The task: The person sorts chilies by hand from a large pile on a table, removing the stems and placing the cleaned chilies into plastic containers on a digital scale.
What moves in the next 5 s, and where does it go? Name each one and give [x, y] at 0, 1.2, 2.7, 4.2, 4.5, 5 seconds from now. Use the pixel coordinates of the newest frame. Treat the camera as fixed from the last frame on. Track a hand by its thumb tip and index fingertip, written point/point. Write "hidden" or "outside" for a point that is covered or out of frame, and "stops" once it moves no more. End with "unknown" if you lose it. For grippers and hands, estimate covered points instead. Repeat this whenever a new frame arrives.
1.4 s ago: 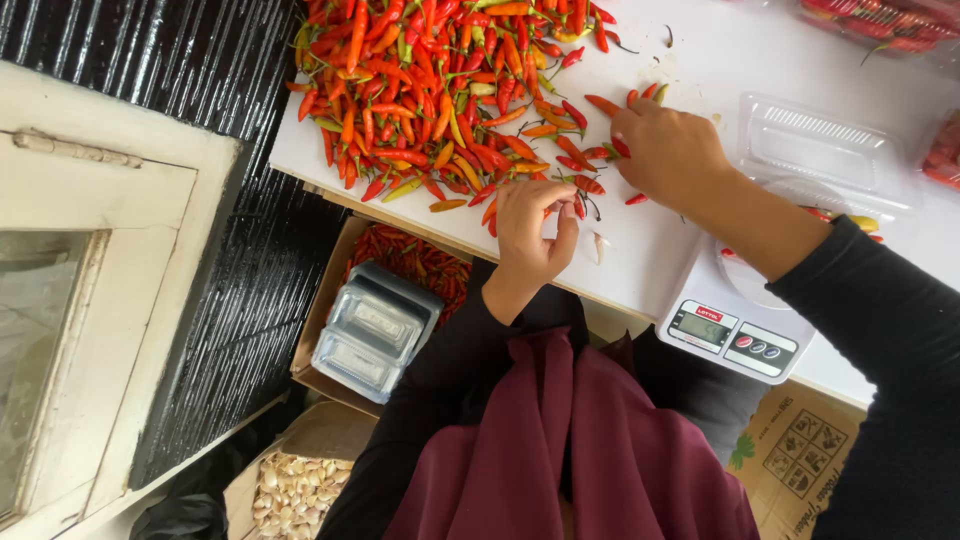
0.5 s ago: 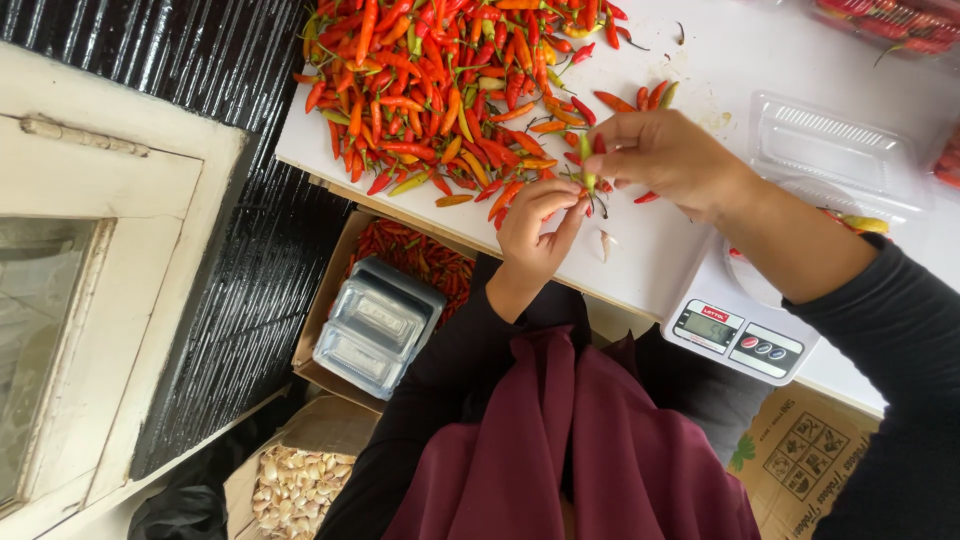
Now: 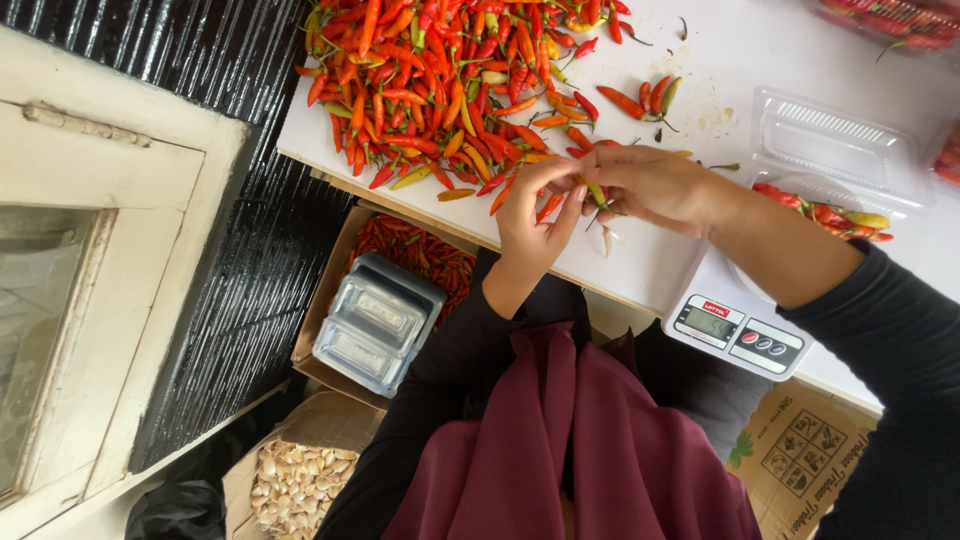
bunch of chilies: [594, 189] [467, 197] [466, 199] [450, 211] [451, 213] [464, 213]
left hand: [585, 185]/[574, 163] [439, 194]/[456, 160] [441, 194]/[456, 165] [441, 195]/[436, 174] [445, 200]/[441, 179] [455, 202]/[454, 181]
right hand: [586, 172]/[574, 187] [542, 105]/[511, 103] [540, 171]/[532, 154] [522, 185]/[521, 187] [533, 187]/[531, 188] [540, 183]/[542, 183]

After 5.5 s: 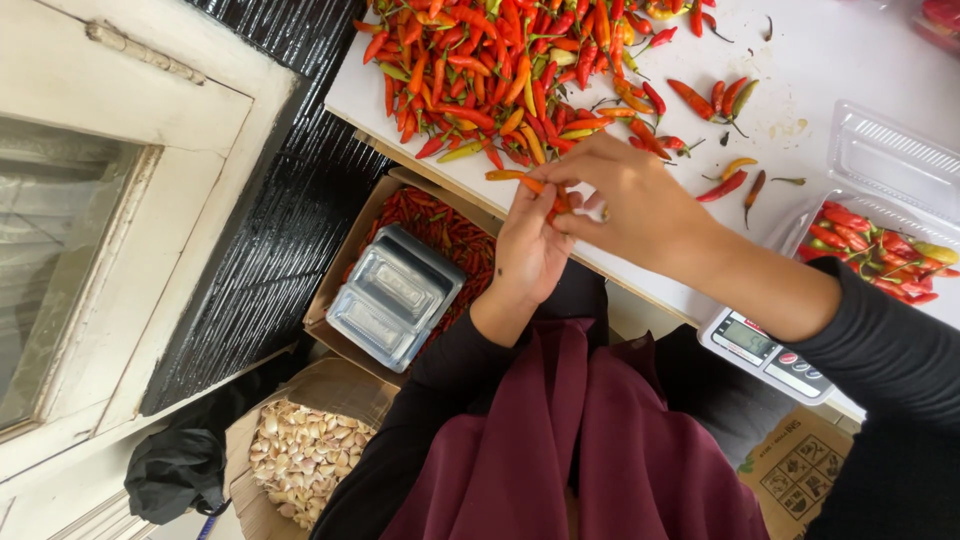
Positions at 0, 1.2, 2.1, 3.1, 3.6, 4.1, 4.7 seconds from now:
bunch of chilies: [552, 201] hidden [587, 219] [533, 209] [535, 210] [551, 209] [591, 219]
left hand: [550, 190]/[557, 170] [587, 194]/[592, 175] [590, 207]/[596, 192] [533, 186]/[543, 179] [535, 187]/[544, 180] [553, 193]/[561, 181] [582, 199]/[591, 182]
right hand: [556, 219]/[547, 179] [552, 247]/[553, 252] [606, 208]/[606, 202] [611, 124]/[590, 108] [614, 107]/[577, 104] [617, 97]/[593, 82] [600, 219]/[595, 183]

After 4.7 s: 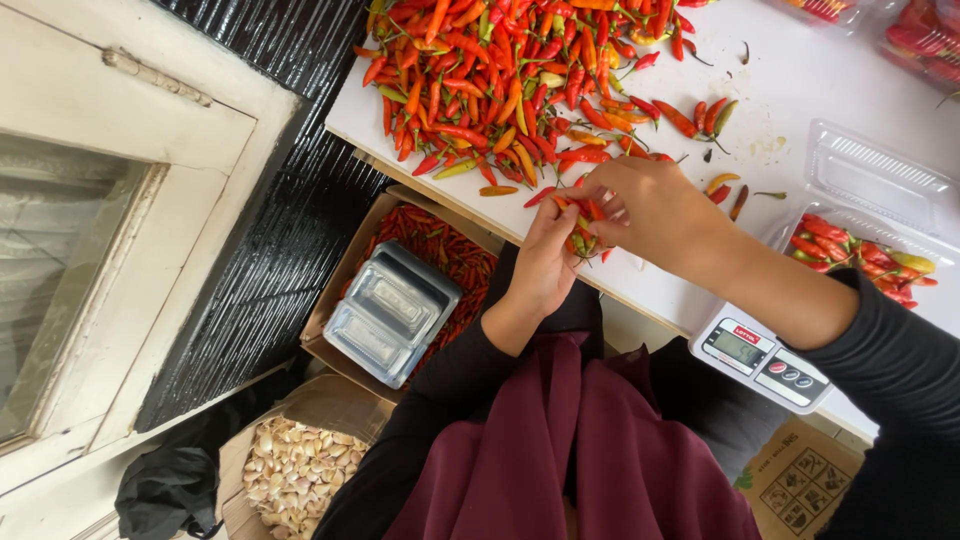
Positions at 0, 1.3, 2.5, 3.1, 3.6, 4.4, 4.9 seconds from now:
bunch of chilies: [582, 228] [574, 211] [588, 257] [595, 244] [594, 235] [551, 228] [515, 213]
slender orange chili: hidden hidden hidden hidden hidden [555, 205] [515, 188]
left hand: [573, 208]/[581, 193] [583, 201]/[592, 180] [601, 220]/[618, 212] [601, 224]/[615, 220] [592, 212]/[611, 199] [555, 209]/[563, 201] [515, 197]/[523, 186]
right hand: [590, 227]/[585, 193] [612, 124]/[609, 109] [605, 252]/[596, 254] [654, 137]/[653, 128] [690, 145]/[678, 137] [588, 169]/[578, 141] [571, 146]/[572, 127]

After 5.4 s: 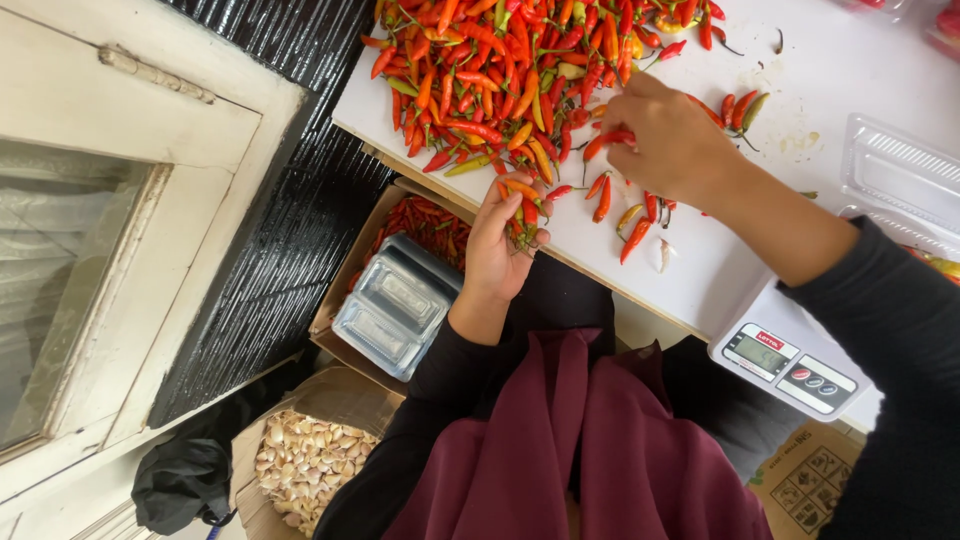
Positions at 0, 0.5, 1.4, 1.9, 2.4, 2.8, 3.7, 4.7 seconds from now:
bunch of chilies: [522, 214] [511, 214] [525, 217] [756, 262] outside outside outside outside
slender orange chili: [521, 187] [508, 187] [522, 191] [780, 234] outside outside outside outside
plump red chili: hidden hidden hidden [863, 242] outside outside outside hidden
left hand: [521, 196]/[529, 185] [504, 194]/[516, 178] [521, 197]/[531, 180] [776, 238]/[788, 237] outside outside outside outside
right hand: [620, 148]/[608, 134] [608, 193]/[602, 173] [590, 200]/[586, 181] [839, 254]/[800, 239] outside outside outside [954, 266]/[948, 269]

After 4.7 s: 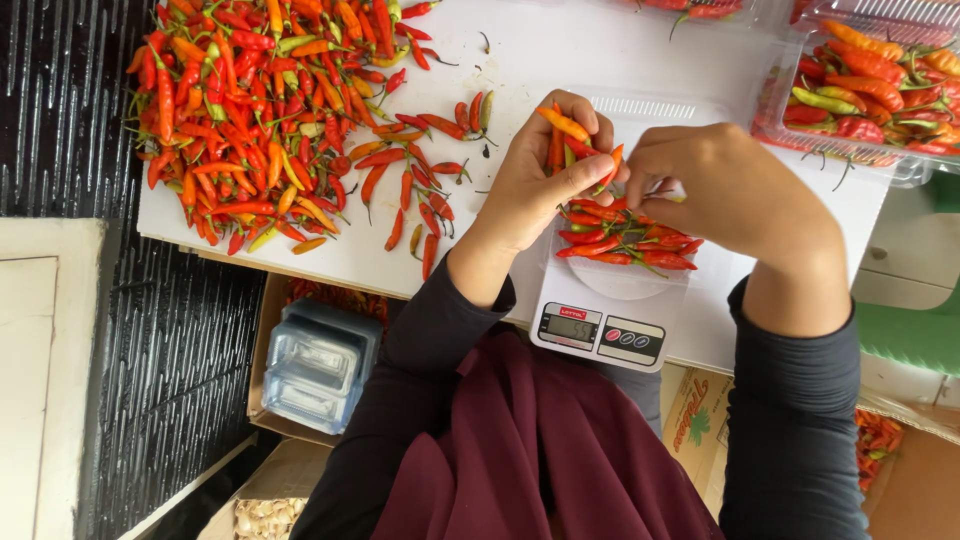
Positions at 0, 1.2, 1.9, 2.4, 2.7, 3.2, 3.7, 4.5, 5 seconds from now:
bunch of chilies: [571, 150] [570, 163] [573, 149] [573, 151] [572, 151] [587, 170] [582, 169] [573, 165] [586, 169]
slender orange chili: [564, 123] [568, 144] [579, 128] [578, 129] [579, 129] [605, 148] [623, 150] [596, 154] [612, 155]
small red chili: hidden hidden [583, 155] [583, 155] [584, 157] [605, 175] [634, 154] [680, 121] [680, 224]
left hand: [609, 162]/[591, 136] [622, 179]/[601, 161] [619, 170]/[605, 152] [619, 169]/[603, 152] [619, 170]/[602, 152] [634, 194]/[610, 157] [629, 181]/[615, 156] [616, 165]/[595, 162] [625, 173]/[617, 166]
right hand: [644, 203]/[634, 209] [633, 185]/[633, 174] [655, 224]/[648, 233] [663, 219]/[636, 239] [661, 219]/[654, 232] [614, 193]/[627, 143] [629, 162]/[640, 149] [677, 142]/[681, 112] [706, 224]/[667, 216]

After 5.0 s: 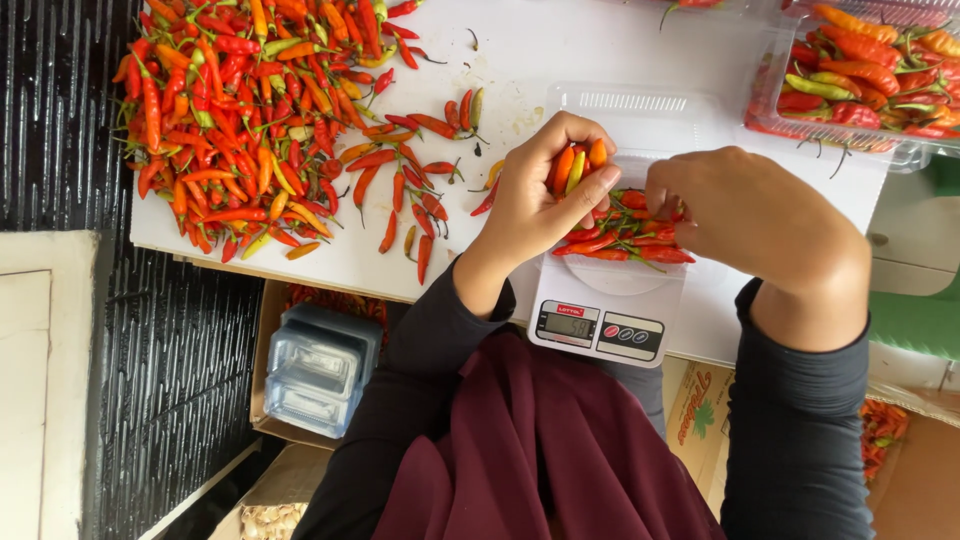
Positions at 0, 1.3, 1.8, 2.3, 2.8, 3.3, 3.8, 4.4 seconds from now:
bunch of chilies: [574, 168] [562, 158] [581, 184] [555, 174] [528, 154] [514, 149] [539, 155] [554, 168]
slender orange chili: [598, 153] [585, 136] [606, 136] [627, 135] [661, 165] [570, 228] stops
left hand: [613, 171]/[605, 164] [600, 159]/[588, 136] [618, 182]/[609, 168] [603, 173]/[587, 172] [572, 142]/[564, 146] [551, 133]/[550, 138] [576, 146]/[583, 138] [594, 162]/[606, 132]
right hand: [700, 219]/[661, 212] [653, 185]/[650, 176] [619, 165]/[629, 161] [632, 168]/[644, 95] [638, 170]/[645, 151] [583, 225]/[579, 210] [607, 170]/[615, 123] [595, 186]/[597, 166]

